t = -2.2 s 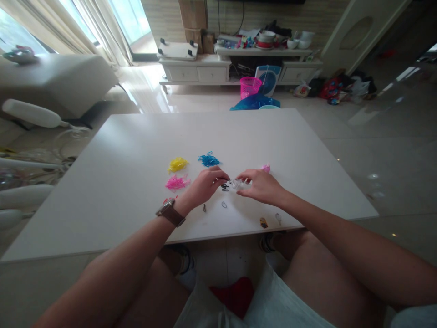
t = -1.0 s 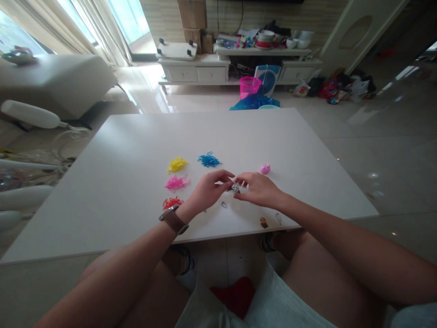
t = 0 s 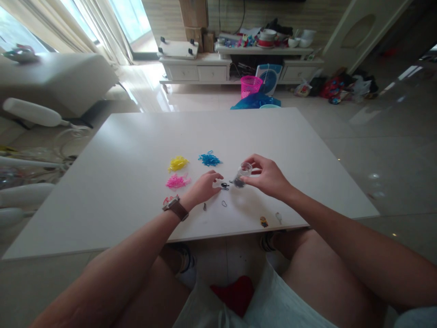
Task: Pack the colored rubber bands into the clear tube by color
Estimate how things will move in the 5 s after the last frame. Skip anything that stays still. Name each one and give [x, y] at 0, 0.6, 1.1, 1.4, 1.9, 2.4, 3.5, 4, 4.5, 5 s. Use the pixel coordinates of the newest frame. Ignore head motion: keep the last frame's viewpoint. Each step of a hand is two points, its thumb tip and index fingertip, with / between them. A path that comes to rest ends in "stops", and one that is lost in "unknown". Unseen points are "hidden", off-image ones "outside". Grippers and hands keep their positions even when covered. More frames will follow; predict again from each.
clear plastic tube: [242, 176] [248, 180] [243, 187] [243, 188] [236, 182] [204, 161] [189, 162] [187, 163] [193, 169] [208, 177]
black rubber band: [205, 207] [205, 207] [205, 207] [205, 207] [205, 207] [205, 207] [205, 207] [202, 193] [209, 170] hidden
small clump of black rubber bands: hidden hidden hidden hidden hidden [203, 188] [203, 188] [202, 186] [210, 169] hidden
left hand: [220, 188]/[224, 181] [225, 180]/[226, 181] [234, 186]/[237, 188] [233, 189]/[238, 188] [224, 186]/[230, 173] [210, 166]/[204, 160] [195, 167]/[188, 160] [192, 169]/[185, 162] [195, 177]/[194, 167] [209, 184]/[211, 174]
right hand: [241, 178]/[243, 169] [244, 185]/[241, 177] [241, 192]/[232, 183] [240, 193]/[232, 186] [233, 185]/[234, 175] [234, 191]/[231, 181] [211, 205]/[207, 209] [205, 193]/[205, 197] [213, 171]/[211, 173] [214, 171]/[213, 174]

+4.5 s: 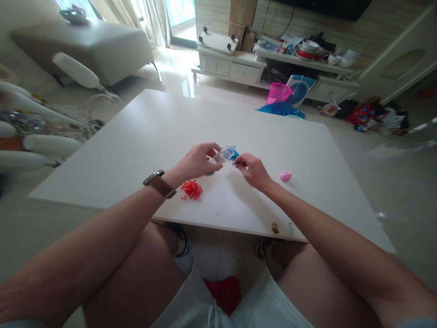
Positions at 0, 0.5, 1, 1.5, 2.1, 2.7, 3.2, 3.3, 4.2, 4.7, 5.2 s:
clear plastic tube: [220, 159] [232, 170] [236, 171] [241, 178] [237, 182] [239, 179] [235, 182] [235, 183] [240, 180] [241, 177] [244, 170]
bunch of red rubber bands: hidden hidden hidden hidden [194, 185] [206, 177] [220, 177] [222, 178] [232, 174] [235, 173] [242, 176]
left hand: [221, 167]/[222, 156] [232, 177]/[235, 167] [239, 177]/[240, 170] [195, 182]/[198, 176] [192, 184]/[192, 184] [204, 179]/[203, 178] [219, 180]/[219, 178] [221, 180]/[222, 178] [234, 171]/[232, 170] [232, 167]/[233, 164] [229, 160]/[229, 160]
right hand: [237, 166]/[234, 167] [243, 165]/[239, 167] [245, 169]/[244, 159] [245, 175]/[244, 165] [242, 180]/[240, 171] [237, 182]/[231, 169] [231, 189]/[229, 179] [231, 188]/[229, 179] [233, 182]/[233, 173] [234, 180]/[236, 171] [242, 172]/[248, 161]

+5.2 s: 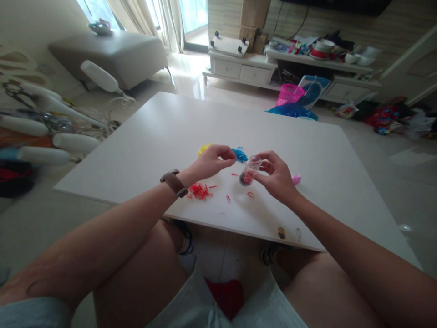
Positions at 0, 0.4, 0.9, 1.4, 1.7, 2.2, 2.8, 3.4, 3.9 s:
clear plastic tube: [250, 171] [258, 168] [265, 172] [268, 174] [269, 173] [270, 174] [268, 175] [264, 177] [263, 175]
bunch of red rubber bands: [248, 177] [254, 174] [262, 179] [266, 181] [268, 181] [268, 181] hidden hidden hidden
red rubber band: [234, 175] [234, 175] [237, 187] [233, 198] [249, 192] [253, 194] [255, 171] [257, 176] hidden
red rubber band: [229, 199] [229, 199] [229, 199] [233, 199] [249, 192] [253, 194] [256, 172] [257, 176] hidden
red rubber band: [251, 194] [251, 194] [251, 194] [251, 194] [251, 194] [252, 194] [255, 171] [257, 175] hidden
left hand: [235, 160]/[236, 160] [229, 180]/[235, 176] [232, 188]/[238, 187] [228, 197]/[230, 198] [247, 192]/[248, 193] [250, 193]/[253, 195] [251, 171]/[254, 168] [254, 172]/[256, 171] [237, 152]/[238, 149]
right hand: [248, 173]/[254, 162] [255, 167]/[265, 159] [262, 170]/[271, 162] [265, 173]/[272, 165] [265, 173]/[273, 165] [266, 173]/[273, 165] [263, 180]/[259, 169] [259, 182]/[255, 172] [260, 177]/[267, 166]

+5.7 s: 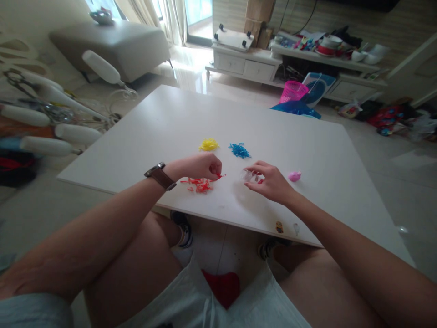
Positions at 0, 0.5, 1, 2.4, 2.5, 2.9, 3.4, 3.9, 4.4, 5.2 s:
clear plastic tube: [253, 179] [243, 182] [249, 178] [251, 170] [251, 171] [251, 171] [253, 178] [246, 182] [248, 181] [247, 172]
bunch of red rubber bands: [217, 176] [232, 179] [242, 174] hidden hidden hidden hidden hidden hidden hidden
bunch of red rubber bands: hidden hidden hidden [207, 185] [207, 185] [208, 184] [228, 174] [235, 176] [239, 176] hidden
left hand: [215, 178]/[214, 179] [228, 181]/[229, 183] [240, 177]/[238, 172] [204, 190]/[209, 180] [202, 189]/[207, 182] [202, 184]/[205, 184] [221, 176]/[222, 177] [229, 177]/[232, 181] [234, 177]/[239, 176] [228, 156]/[231, 154]
right hand: [247, 183]/[242, 172] [239, 186]/[232, 176] [240, 182]/[237, 174] [249, 172]/[254, 163] [249, 172]/[254, 163] [249, 173]/[254, 165] [248, 182]/[241, 171] [241, 185]/[235, 176] [241, 184]/[238, 179] [248, 171]/[252, 162]

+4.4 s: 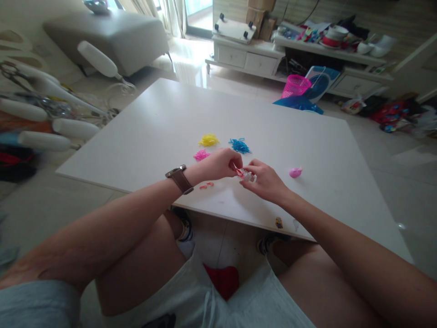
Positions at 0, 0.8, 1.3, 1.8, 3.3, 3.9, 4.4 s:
clear plastic tube: [249, 177] [248, 168] [254, 166] [259, 168] [250, 169] [248, 171] [249, 178]
red rubber band: hidden [228, 179] [230, 180] [249, 162] hidden hidden hidden
bunch of red rubber bands: [197, 179] [197, 179] hidden hidden [200, 176] [203, 175] [224, 171]
left hand: [235, 173]/[240, 172] [229, 152]/[232, 150] [228, 180]/[228, 180] [246, 162]/[245, 164] [196, 181]/[198, 172] [199, 178]/[200, 178] [220, 172]/[222, 172]
right hand: [242, 180]/[239, 175] [249, 167]/[253, 158] [254, 164]/[259, 156] [256, 173]/[249, 161] [249, 170]/[252, 161] [247, 172]/[249, 162] [245, 180]/[239, 169]

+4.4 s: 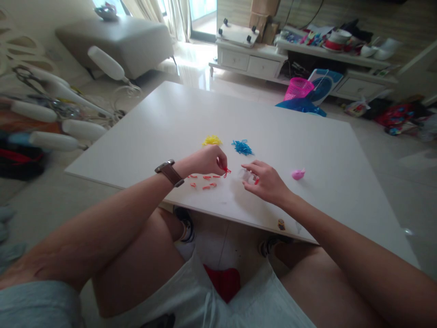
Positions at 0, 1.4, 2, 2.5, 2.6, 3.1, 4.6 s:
bunch of red rubber bands: [225, 171] [245, 172] hidden hidden hidden hidden hidden
left hand: [222, 173]/[224, 172] [243, 169]/[243, 163] [238, 152]/[240, 151] [212, 184]/[212, 175] [213, 186]/[214, 176] [211, 182]/[212, 184] [200, 177]/[202, 179]
right hand: [246, 181]/[241, 169] [242, 177]/[245, 172] [246, 172]/[253, 164] [248, 171]/[254, 163] [247, 172]/[252, 164] stops

